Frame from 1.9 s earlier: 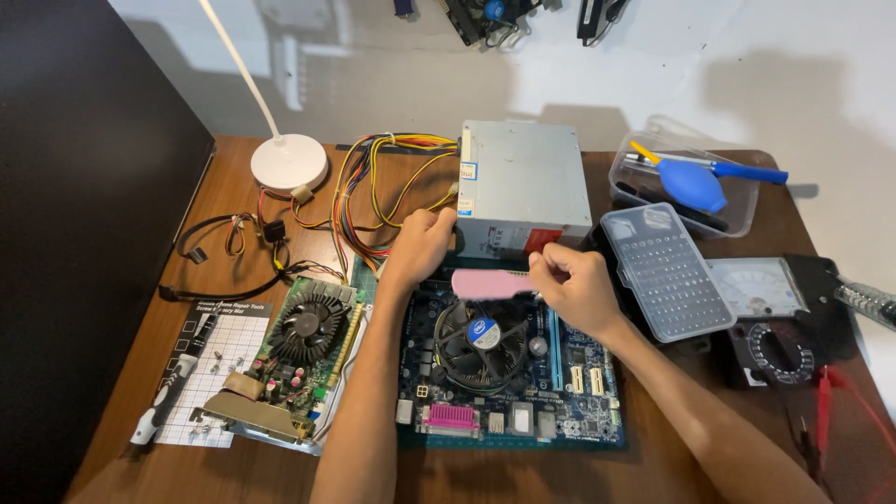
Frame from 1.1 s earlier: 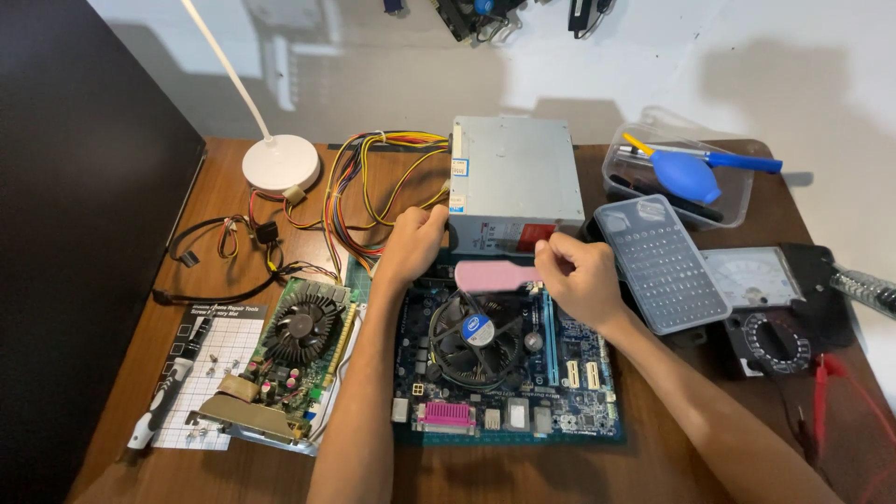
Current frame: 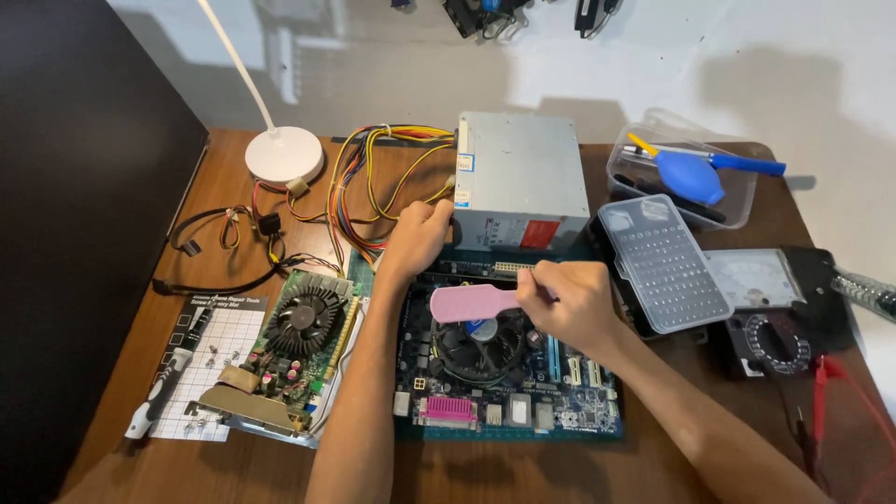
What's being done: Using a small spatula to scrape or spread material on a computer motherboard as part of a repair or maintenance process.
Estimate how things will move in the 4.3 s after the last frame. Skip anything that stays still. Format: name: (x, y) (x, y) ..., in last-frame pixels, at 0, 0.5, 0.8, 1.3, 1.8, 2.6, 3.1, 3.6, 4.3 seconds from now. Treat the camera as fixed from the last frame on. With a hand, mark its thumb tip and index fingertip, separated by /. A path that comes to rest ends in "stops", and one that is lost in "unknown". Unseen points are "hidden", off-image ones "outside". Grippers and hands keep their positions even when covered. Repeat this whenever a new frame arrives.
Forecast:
pink brush: (480, 301) (463, 316) (471, 317) (467, 331) (484, 331) (501, 308) (515, 326) (500, 290) (488, 303)
right hand: (519, 268)/(546, 307) (498, 291)/(528, 318) (506, 287)/(537, 318) (502, 294)/(538, 332) (514, 278)/(554, 315) (548, 260)/(569, 298) (544, 272)/(568, 294) (541, 247)/(563, 283) (514, 280)/(556, 308)

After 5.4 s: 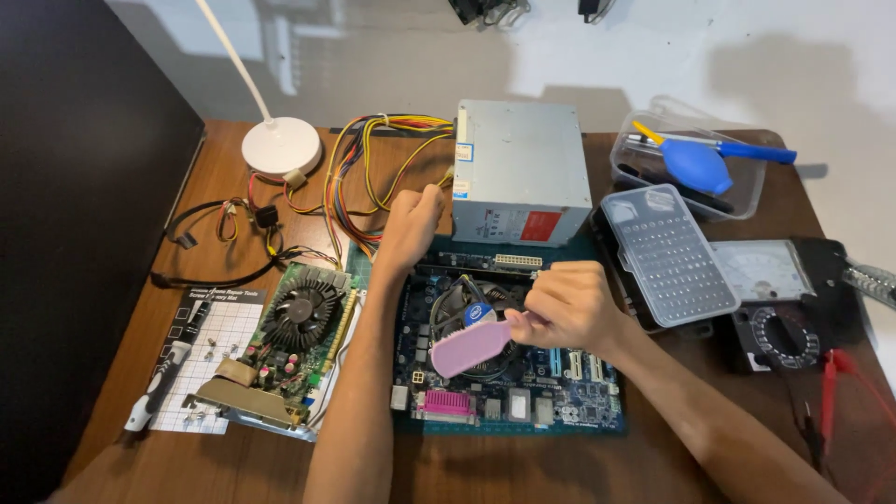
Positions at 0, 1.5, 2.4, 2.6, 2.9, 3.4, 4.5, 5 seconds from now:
pink brush: (477, 343) (475, 337) (477, 339) (477, 338) (477, 334) (476, 337) (484, 325) (482, 332)
left hand: (438, 190)/(430, 225) (427, 166)/(424, 204) (496, 174)/(475, 146) (468, 166)/(463, 164) (445, 194)/(442, 225) (486, 249)/(464, 267) (454, 221)/(439, 255) (447, 221)/(437, 256)
right hand: (504, 311)/(550, 324) (504, 306)/(547, 322) (504, 305)/(547, 320) (505, 306)/(547, 321) (506, 301)/(547, 318) (505, 303)/(547, 320) (511, 285)/(550, 309) (506, 296)/(542, 315)

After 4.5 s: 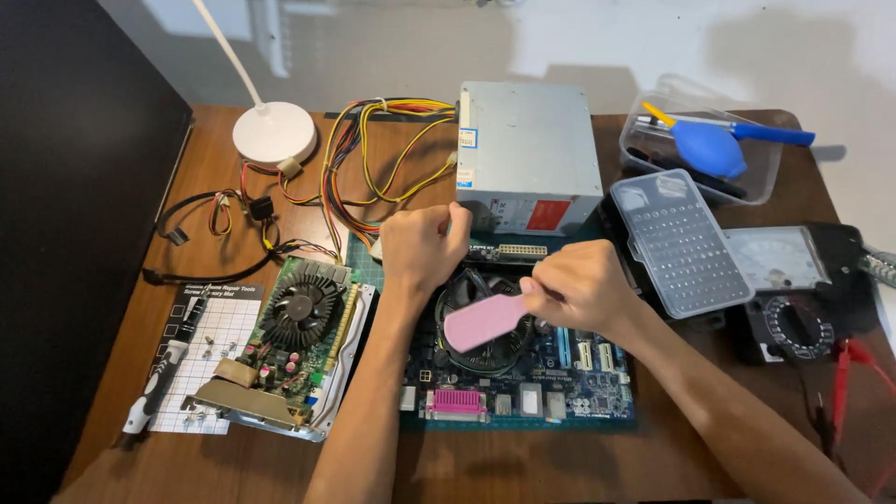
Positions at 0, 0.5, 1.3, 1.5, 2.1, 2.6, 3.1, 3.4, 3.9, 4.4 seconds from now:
pink brush: (491, 318) (489, 326) (486, 301) (479, 308) (476, 316) (519, 341) (501, 307) (518, 328) (514, 299) (495, 323)
right hand: (520, 277)/(560, 301) (515, 289)/(551, 307) (523, 274)/(562, 299) (516, 279)/(552, 302) (510, 284)/(546, 305) (535, 287)/(576, 302) (535, 264)/(563, 295) (545, 268)/(577, 293) (559, 250)/(581, 284) (531, 274)/(554, 302)

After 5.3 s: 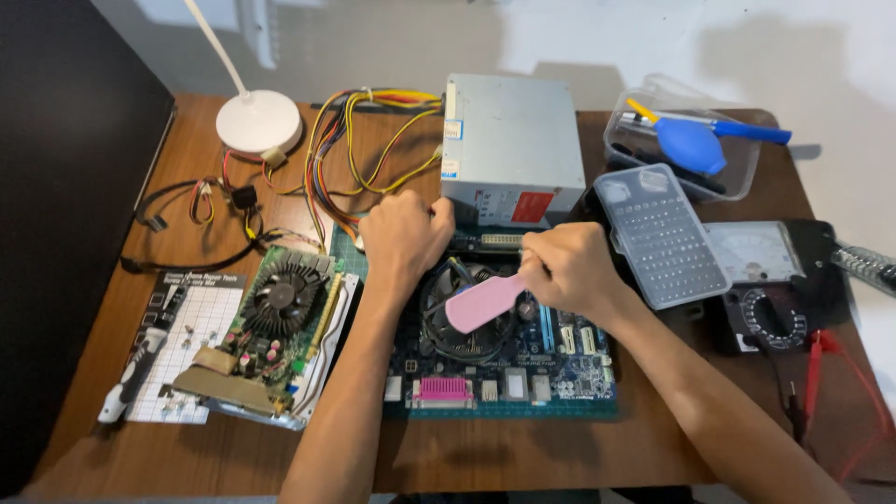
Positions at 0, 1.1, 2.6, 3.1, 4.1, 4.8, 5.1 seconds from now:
pink brush: (490, 298) (478, 283) (489, 264) (488, 252) (489, 260) (492, 274) (488, 282)
right hand: (530, 247)/(553, 276) (510, 246)/(543, 280) (523, 224)/(553, 268) (523, 218)/(550, 268) (525, 223)/(556, 269) (526, 231)/(558, 273) (521, 243)/(556, 275)

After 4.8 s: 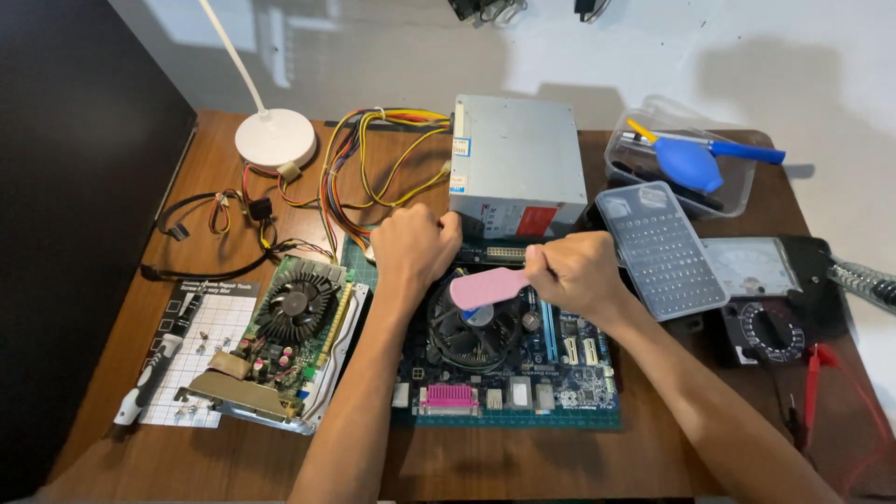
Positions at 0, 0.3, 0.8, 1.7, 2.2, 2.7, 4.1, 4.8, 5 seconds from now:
pink brush: (497, 286) (493, 293) (493, 304) (490, 313) (491, 336) (491, 335) (493, 280) (500, 271) (503, 322)
right hand: (531, 245)/(561, 285) (525, 256)/(559, 288) (523, 257)/(554, 294) (519, 265)/(551, 297) (520, 287)/(555, 307) (522, 283)/(556, 306) (546, 248)/(552, 278) (555, 247)/(558, 271) (543, 271)/(553, 295)

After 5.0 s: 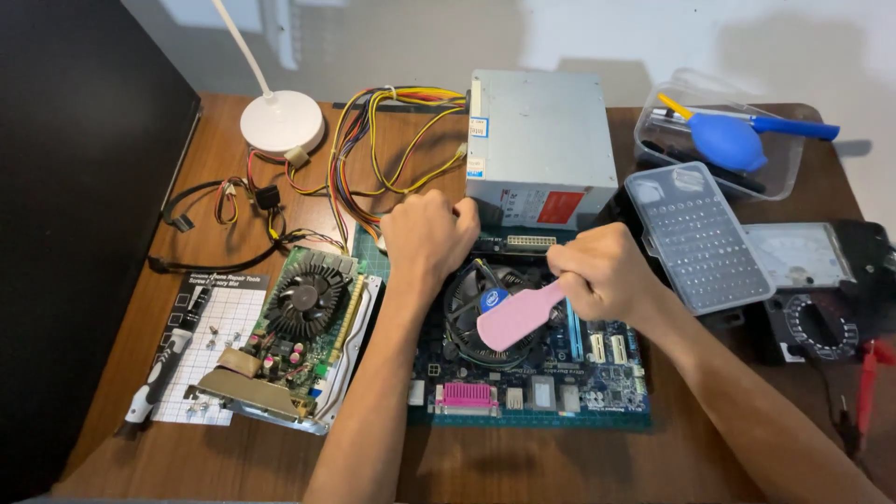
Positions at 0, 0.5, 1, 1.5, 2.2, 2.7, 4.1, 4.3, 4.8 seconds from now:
pink brush: (524, 314) (502, 275) (494, 342) (520, 293) (517, 308) (515, 321) (565, 326) (558, 308) (556, 282)
right hand: (567, 260)/(578, 286) (567, 243)/(567, 269) (530, 289)/(551, 310) (557, 249)/(585, 279) (545, 264)/(582, 286) (536, 274)/(576, 292) (585, 259)/(611, 273) (596, 246)/(620, 265) (600, 234)/(619, 259)

